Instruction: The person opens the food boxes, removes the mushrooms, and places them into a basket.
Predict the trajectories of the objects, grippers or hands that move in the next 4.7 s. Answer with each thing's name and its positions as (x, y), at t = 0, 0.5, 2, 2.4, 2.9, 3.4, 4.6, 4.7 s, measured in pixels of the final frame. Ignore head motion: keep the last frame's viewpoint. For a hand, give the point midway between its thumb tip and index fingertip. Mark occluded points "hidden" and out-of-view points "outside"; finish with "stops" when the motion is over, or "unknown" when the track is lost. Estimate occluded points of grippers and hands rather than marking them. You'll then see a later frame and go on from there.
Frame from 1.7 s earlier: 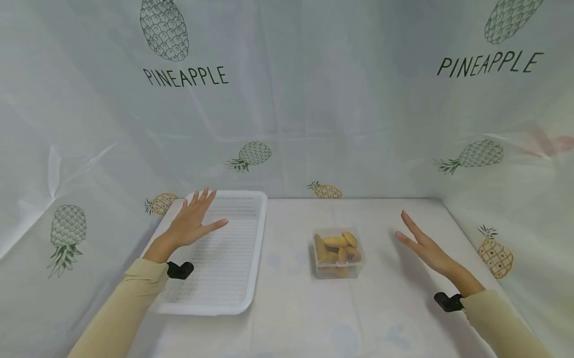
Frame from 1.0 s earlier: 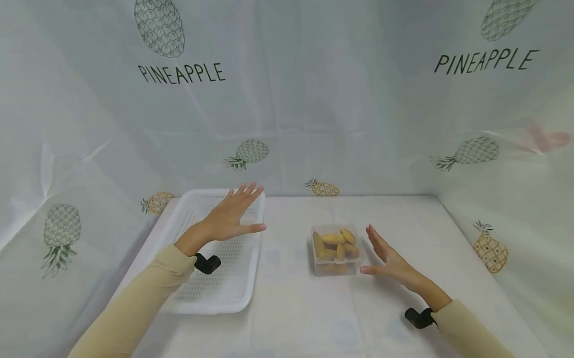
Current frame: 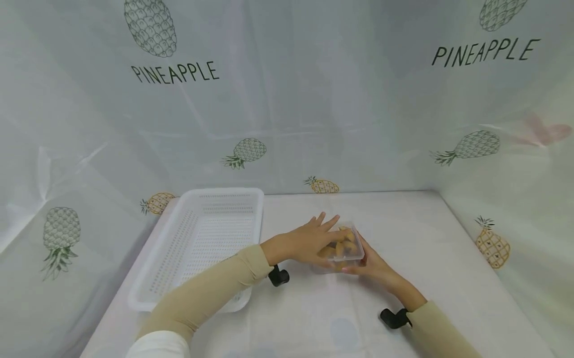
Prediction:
clear plastic box lid: (339, 242) (338, 241) (336, 240) (336, 239) (339, 226) (329, 211) (327, 203) (327, 203)
left hand: (347, 253) (359, 257) (359, 253) (358, 258) (355, 235) (344, 209) (320, 186) (320, 187)

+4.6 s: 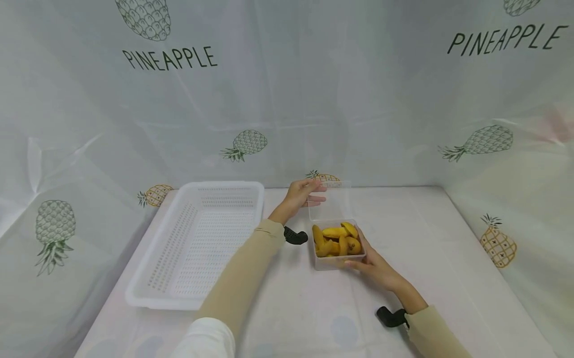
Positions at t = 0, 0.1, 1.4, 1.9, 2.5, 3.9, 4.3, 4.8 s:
clear plastic box lid: (329, 200) (329, 200) (327, 212) stops
left hand: (322, 181) (322, 182) (316, 204) (316, 196) (309, 176) (337, 227) (334, 246) (331, 254)

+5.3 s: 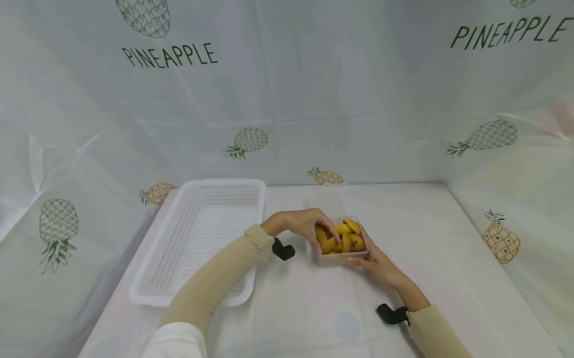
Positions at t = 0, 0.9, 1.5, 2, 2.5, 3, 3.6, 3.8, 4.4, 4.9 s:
yellow-brown mushroom: (326, 241) (327, 221) (307, 213) (274, 213) (241, 214) (217, 216) (214, 222) (213, 223) (220, 227) (220, 227)
left hand: (334, 251) (339, 226) (318, 217) (284, 214) (248, 213) (223, 213) (221, 217) (219, 218) (221, 206) (242, 194)

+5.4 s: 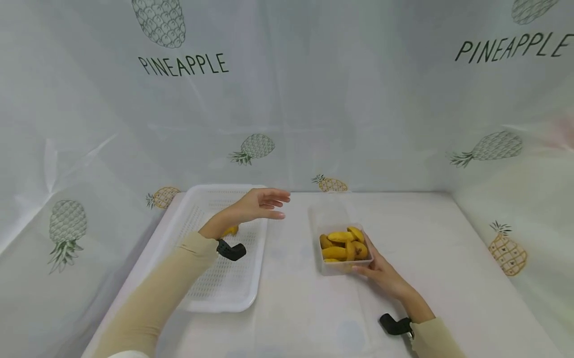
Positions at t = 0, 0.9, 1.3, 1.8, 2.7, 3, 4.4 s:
left hand: (287, 207) (346, 237) (351, 242) (357, 253) (357, 257) (357, 259) (356, 244)

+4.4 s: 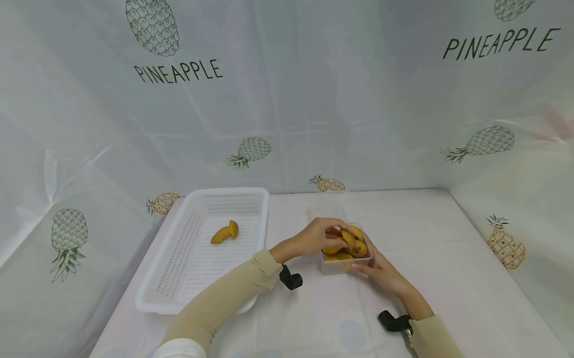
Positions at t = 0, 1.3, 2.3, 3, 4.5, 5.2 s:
yellow-brown mushroom: (341, 243) (303, 218) (242, 224) (227, 242) (248, 249) (248, 249)
left hand: (353, 242) (314, 213) (248, 218) (233, 237) (262, 217) (314, 214)

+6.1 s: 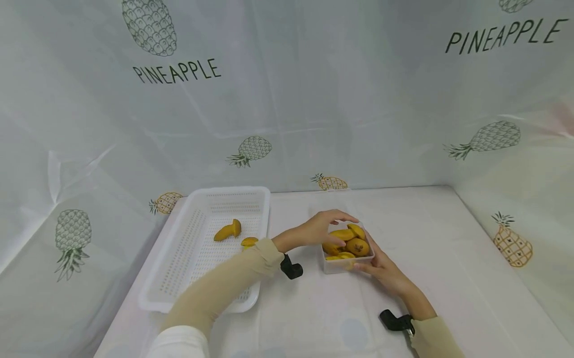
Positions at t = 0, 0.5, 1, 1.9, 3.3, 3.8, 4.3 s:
yellow-brown mushroom: (347, 234) (349, 234) (349, 233) (349, 231) (329, 213) (298, 205) (274, 202)
left hand: (355, 235) (360, 238) (358, 237) (358, 234) (335, 210) (302, 201) (275, 198)

